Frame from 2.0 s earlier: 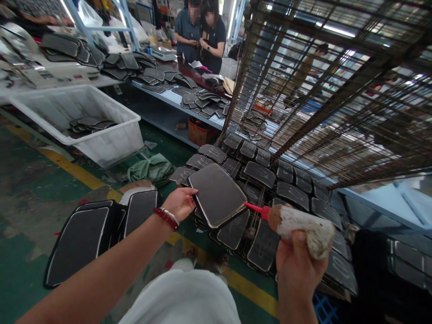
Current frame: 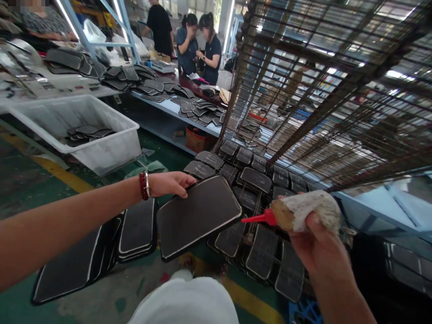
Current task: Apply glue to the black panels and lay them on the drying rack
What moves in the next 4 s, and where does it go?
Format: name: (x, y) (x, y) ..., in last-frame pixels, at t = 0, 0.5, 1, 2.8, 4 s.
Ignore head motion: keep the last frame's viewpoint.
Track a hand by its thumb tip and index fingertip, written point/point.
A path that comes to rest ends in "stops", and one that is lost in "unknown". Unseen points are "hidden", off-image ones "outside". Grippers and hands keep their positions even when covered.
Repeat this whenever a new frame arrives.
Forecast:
glue bottle with red nozzle: (302, 213) (296, 211) (293, 216) (269, 238) (288, 221)
black panel with pale edging: (198, 216) (198, 218) (202, 221) hidden (233, 230)
right hand: (311, 211)/(303, 196) (304, 209)/(305, 200) (297, 214)/(300, 208) (271, 239)/(276, 230) (290, 225)/(297, 211)

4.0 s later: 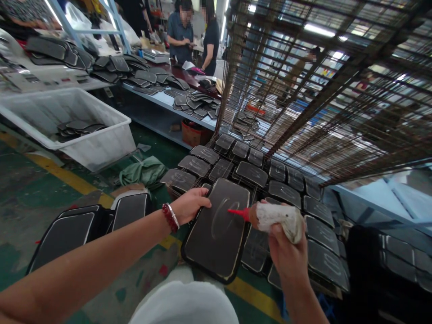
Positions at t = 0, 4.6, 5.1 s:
glue bottle with red nozzle: (273, 219) (292, 241) (320, 221)
black panel with pale edging: (217, 228) (246, 191) (246, 191)
black panel with pale edging: (62, 239) (117, 193) (185, 259)
left hand: (211, 208)/(218, 198) (112, 183)/(110, 179) (190, 226)/(206, 219)
right hand: (275, 223)/(284, 208) (302, 239)/(299, 232) (333, 221)/(325, 207)

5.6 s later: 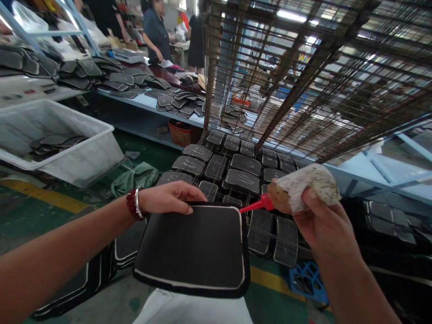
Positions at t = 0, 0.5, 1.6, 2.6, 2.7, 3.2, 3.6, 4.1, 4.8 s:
glue bottle with red nozzle: (300, 191) (296, 194) (304, 209) (278, 211) (276, 214) (264, 223) (278, 214) (279, 212) (260, 222)
black panel with pale edging: (192, 248) (192, 240) (199, 216) (206, 210) (204, 208) (202, 200) (201, 189) (210, 188) (206, 189)
left hand: (194, 216)/(207, 210) (193, 210)/(206, 203) (191, 191)/(198, 182) (200, 187)/(201, 178) (200, 186)/(200, 178) (194, 181)/(194, 175) (188, 182)/(193, 176) (191, 187)/(195, 180) (187, 189)/(191, 181)
right hand: (307, 188)/(303, 179) (302, 193)/(300, 181) (312, 206)/(310, 196) (282, 210)/(286, 200) (278, 213)/(282, 201) (265, 226)/(273, 206) (278, 214)/(289, 200) (277, 212)/(289, 200) (260, 222)/(272, 210)

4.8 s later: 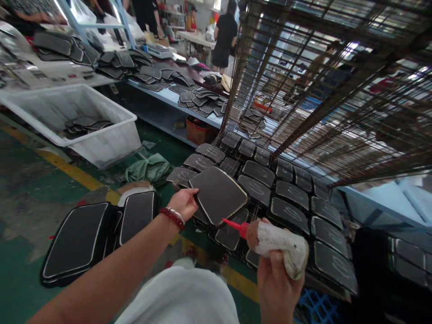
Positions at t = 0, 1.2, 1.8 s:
glue bottle with red nozzle: (275, 245) (250, 229) (258, 247)
black panel with pale edging: (218, 194) (233, 192) (219, 217)
left hand: (199, 191)/(203, 183) (228, 223)/(231, 211) (207, 194)/(218, 183)
right hand: (277, 246)/(291, 234) (264, 228)/(259, 216) (268, 240)/(256, 221)

